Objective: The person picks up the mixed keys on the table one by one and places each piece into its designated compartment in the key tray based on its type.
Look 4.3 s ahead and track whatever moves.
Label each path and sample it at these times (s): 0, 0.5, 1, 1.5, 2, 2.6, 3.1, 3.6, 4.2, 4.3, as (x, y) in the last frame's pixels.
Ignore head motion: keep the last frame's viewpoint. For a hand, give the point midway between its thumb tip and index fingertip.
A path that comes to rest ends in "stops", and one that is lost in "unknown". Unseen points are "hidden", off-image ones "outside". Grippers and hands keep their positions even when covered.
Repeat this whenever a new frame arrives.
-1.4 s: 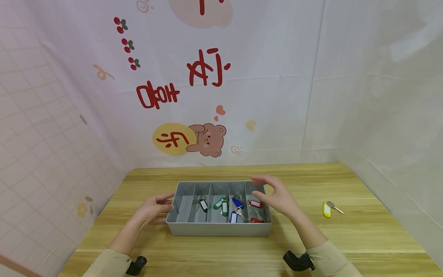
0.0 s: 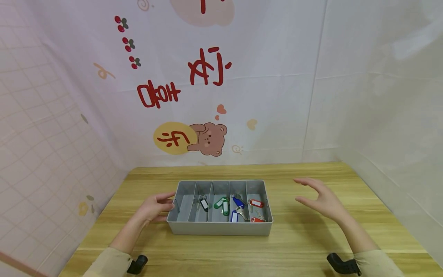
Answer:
right hand: (297, 190) (312, 189) (321, 190) (326, 193) (328, 196) (329, 200) (328, 203) (327, 204) (327, 200) (327, 198)

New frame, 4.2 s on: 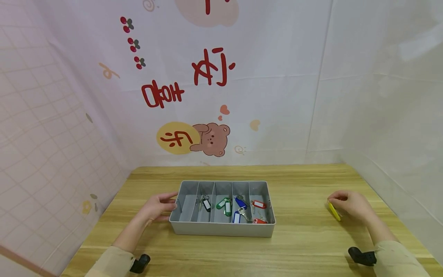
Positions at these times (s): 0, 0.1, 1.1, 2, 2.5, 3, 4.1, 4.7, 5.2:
key with yellow tag: (334, 210) (332, 209) (315, 193) (295, 192) (281, 187) (265, 185) (230, 192) (212, 195) (201, 193)
right hand: (331, 202) (330, 200) (320, 189) (299, 185) (284, 181) (267, 179) (231, 185) (212, 188) (201, 187)

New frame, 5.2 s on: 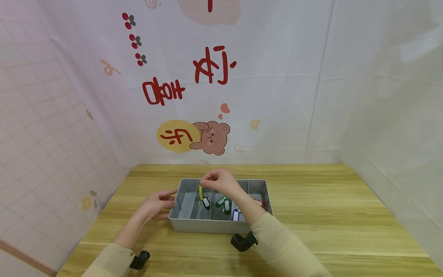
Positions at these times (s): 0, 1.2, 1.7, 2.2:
key with yellow tag: (201, 191) (190, 191) (189, 198) (188, 208)
right hand: (201, 185) (189, 186) (189, 188) (192, 185)

